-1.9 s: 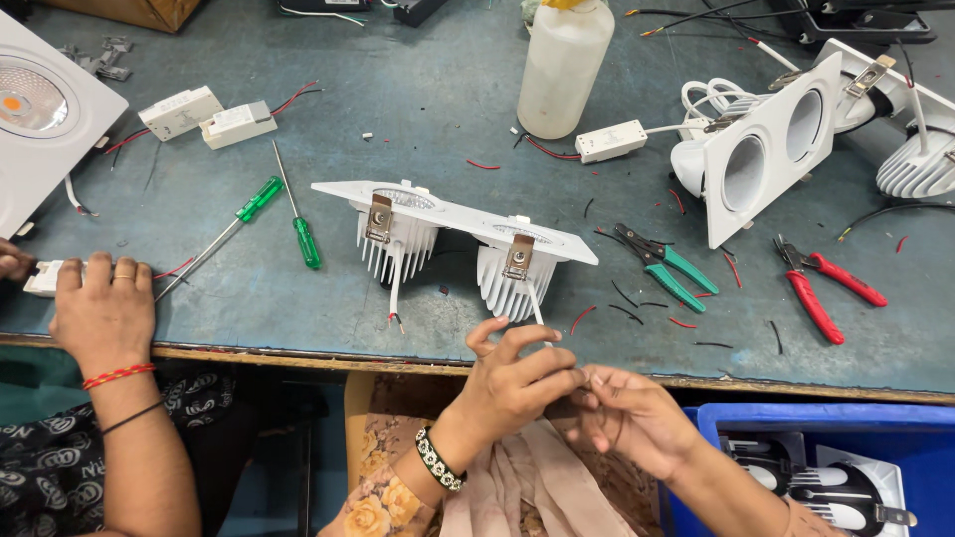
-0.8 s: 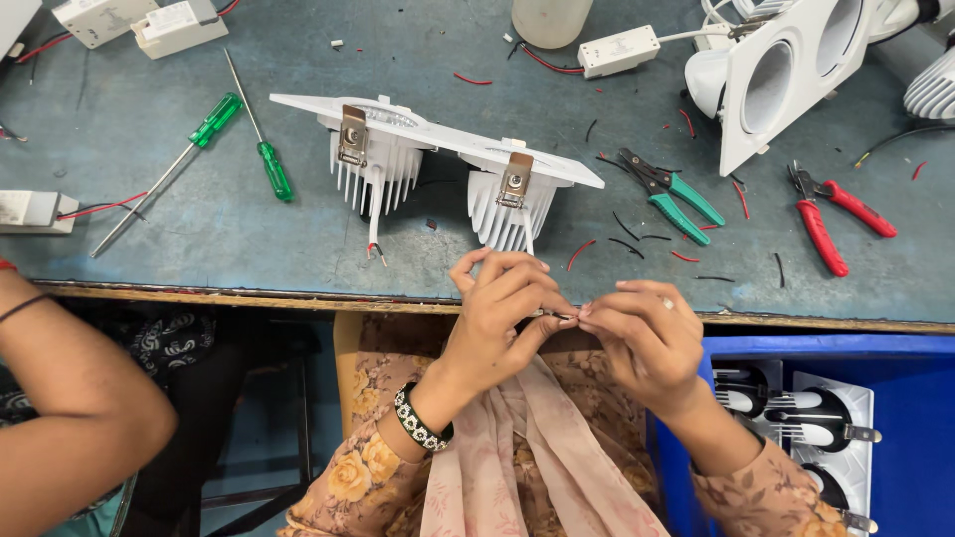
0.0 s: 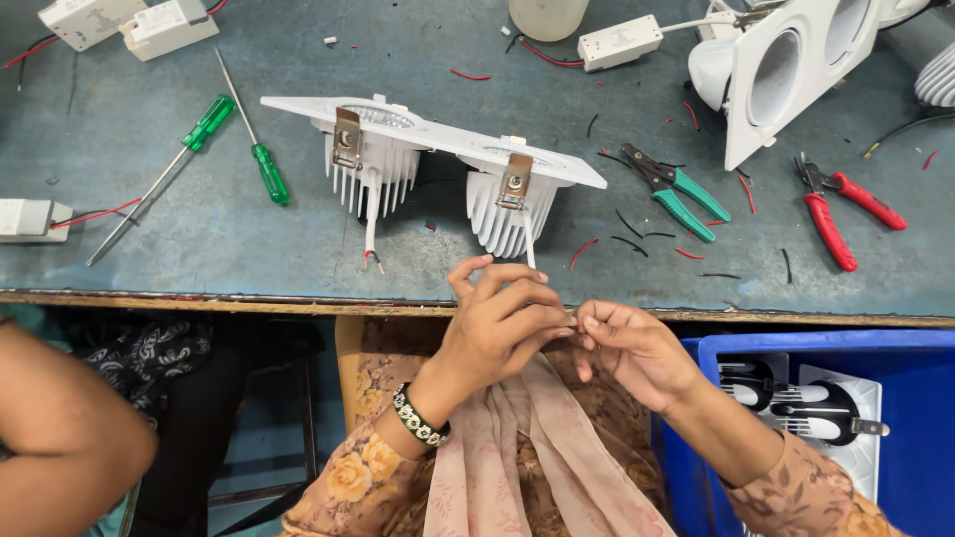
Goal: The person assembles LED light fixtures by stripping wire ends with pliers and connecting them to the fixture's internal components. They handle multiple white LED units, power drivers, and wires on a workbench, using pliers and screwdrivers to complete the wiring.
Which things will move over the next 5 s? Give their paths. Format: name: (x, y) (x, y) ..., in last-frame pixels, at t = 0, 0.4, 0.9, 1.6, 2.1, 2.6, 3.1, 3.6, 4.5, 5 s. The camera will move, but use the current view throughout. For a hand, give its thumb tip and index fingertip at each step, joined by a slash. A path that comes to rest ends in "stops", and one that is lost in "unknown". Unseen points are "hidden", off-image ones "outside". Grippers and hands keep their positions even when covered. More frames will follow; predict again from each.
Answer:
left hand: (565, 330)/(562, 320) (559, 321)/(548, 317) (560, 325)/(552, 318) (565, 318)/(561, 323) (565, 324)/(559, 320) (572, 324)/(562, 317) (569, 315)/(557, 328) (568, 312)/(551, 326) (588, 316)/(571, 328) (572, 318)/(563, 324)
right hand: (594, 319)/(581, 332) (603, 338)/(596, 352) (580, 317)/(578, 304) (587, 334)/(582, 339) (611, 344)/(617, 332) (589, 314)/(598, 311) (593, 319)/(579, 328) (595, 351)/(607, 335) (622, 353)/(610, 358) (604, 328)/(600, 323)

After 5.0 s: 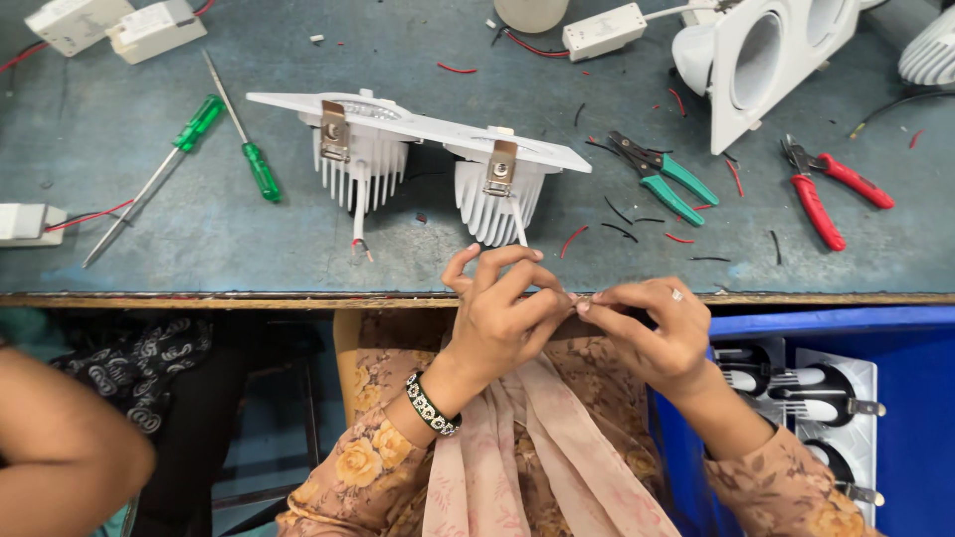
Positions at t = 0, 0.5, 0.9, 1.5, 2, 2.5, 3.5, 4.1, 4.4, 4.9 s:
left hand: (563, 305)/(555, 311) (578, 314)/(569, 325) (572, 312)/(560, 309) (564, 299)/(554, 307) (574, 306)/(562, 303) (565, 309)/(554, 295) (501, 317)/(506, 294) (490, 315)/(504, 289) (544, 324)/(550, 323) (553, 318)/(561, 289)
right hand: (596, 315)/(591, 309) (603, 321)/(586, 314) (631, 352)/(614, 360) (581, 303)/(589, 301) (618, 335)/(608, 329) (586, 297)/(587, 290) (584, 335)/(592, 312) (580, 328)/(588, 321) (571, 329)/(563, 335) (581, 351)/(577, 360)

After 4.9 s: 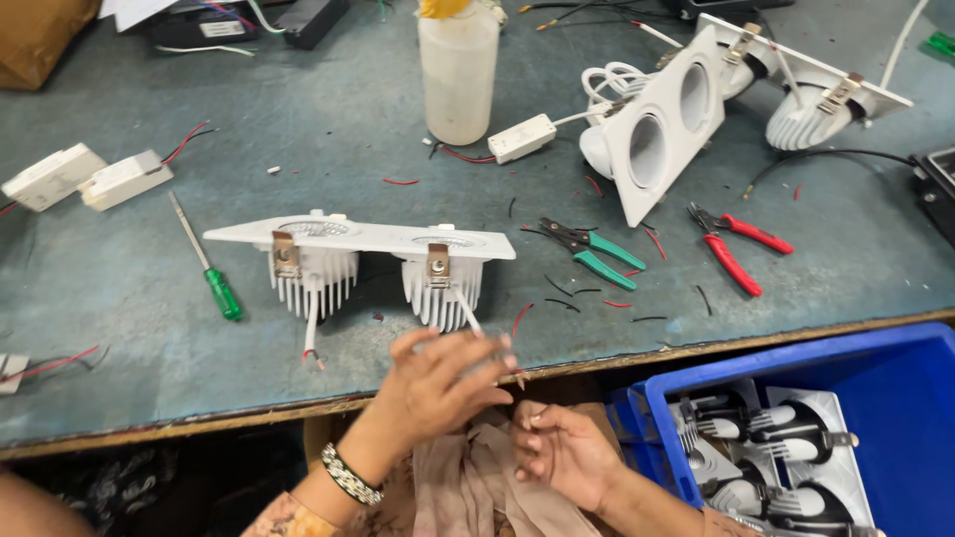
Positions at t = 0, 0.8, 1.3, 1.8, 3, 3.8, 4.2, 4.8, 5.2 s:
white twin LED fixture with white finned heat sinks: (366, 254) (368, 251) (256, 154) (170, 134) (238, 132) stops
white twin LED fixture with black-banded lamps: hidden hidden hidden hidden hidden hidden hidden (758, 515) outside
left hand: (499, 390)/(498, 362) (357, 244)/(355, 235) (252, 133)/(252, 134) (136, 102)/(119, 65) (440, 291)/(442, 270) (458, 310)/(454, 296) (456, 305)/(452, 300) (461, 308)/(458, 303) (430, 308)/(424, 298)
right hand: (536, 417)/(534, 427) (529, 391)/(520, 393) (493, 395)/(487, 397) unknown

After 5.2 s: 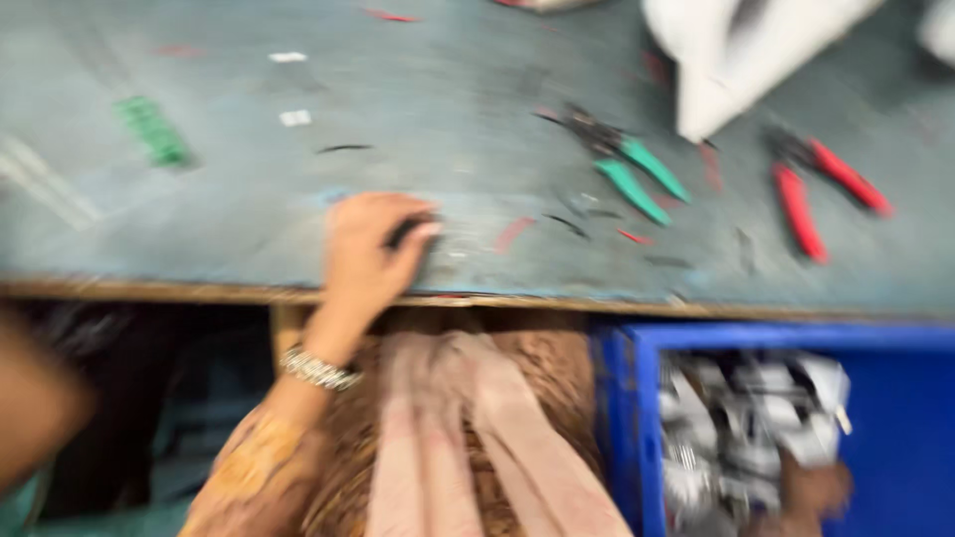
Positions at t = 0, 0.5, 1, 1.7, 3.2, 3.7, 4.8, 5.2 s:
white twin LED fixture with black-banded lamps: (731, 500) hidden hidden (463, 187) (273, 143) (234, 79) (218, 58) (218, 58)
left hand: (435, 226)/(429, 212) (444, 247)/(438, 229) (428, 247)/(425, 228) (206, 305)/(207, 270) (263, 214)/(234, 121) (139, 115)/(140, 47) (405, 260)/(401, 227) (418, 257)/(434, 233)

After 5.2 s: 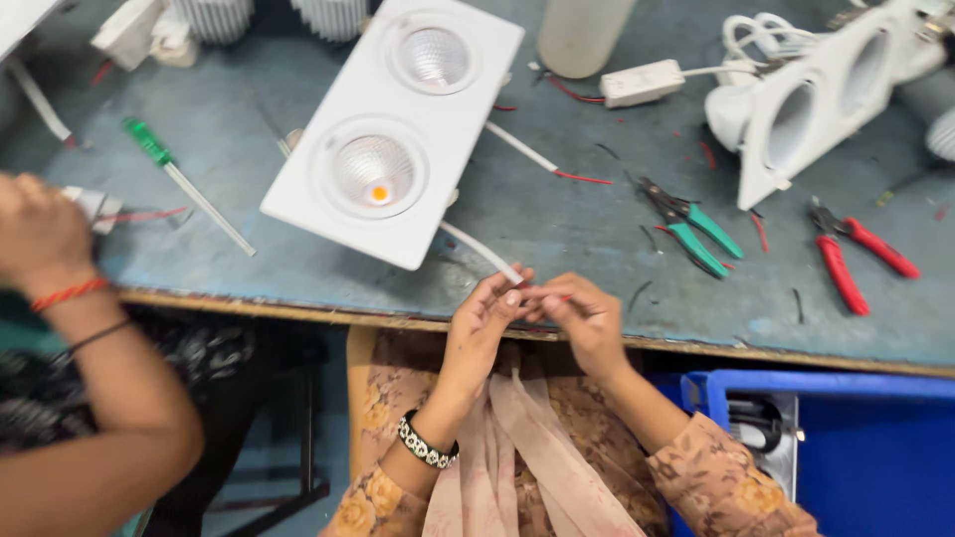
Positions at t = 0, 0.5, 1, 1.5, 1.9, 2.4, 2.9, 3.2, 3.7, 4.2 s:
red-handled cutting pliers: (848, 248) (841, 230) (887, 289) (584, 368) (539, 380) (537, 381) (506, 389) (505, 386) (505, 382) (494, 381)
left hand: (513, 288)/(522, 271) (517, 285)/(524, 272) (516, 310)/(520, 285) (504, 325)/(516, 309) (443, 328)/(447, 303) (455, 328)/(457, 316) (461, 331)/(465, 316) stops
right hand: (550, 297)/(536, 289) (814, 254)/(883, 224) (878, 285)/(865, 269) (626, 395)/(579, 353) (573, 435)/(522, 363) (565, 429)/(513, 365) (534, 440)/(490, 387) (533, 436)/(488, 384) (518, 421)/(491, 383) (512, 422)/(477, 380)

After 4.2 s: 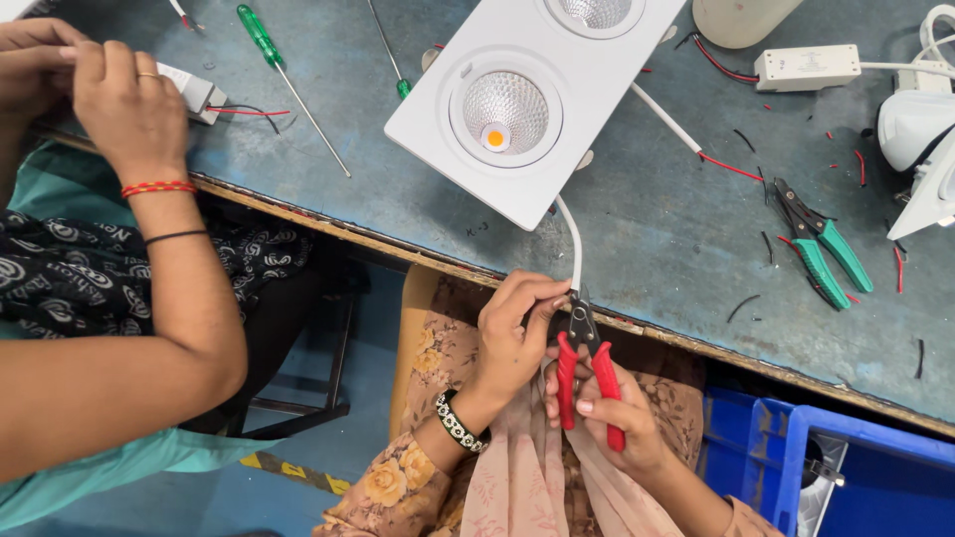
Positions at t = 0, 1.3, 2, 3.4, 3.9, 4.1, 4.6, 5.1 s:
red-handled cutting pliers: (585, 361) (615, 360) (581, 360) (701, 332) (684, 312) (712, 309) (688, 310) (730, 258)
left hand: (555, 298)/(566, 283) (547, 283)/(565, 271) (561, 287)/(571, 276) (559, 296)/(562, 279) (571, 293)/(618, 269) (601, 292)/(630, 277) (613, 254)/(605, 251) (659, 227)/(639, 214)
right hand: (588, 405)/(552, 352) (617, 407)/(581, 340) (591, 416)/(543, 347) (660, 349)/(669, 305) (653, 330)/(656, 290) (679, 329)/(679, 286) (657, 328)/(679, 280) (724, 267)/(755, 219)

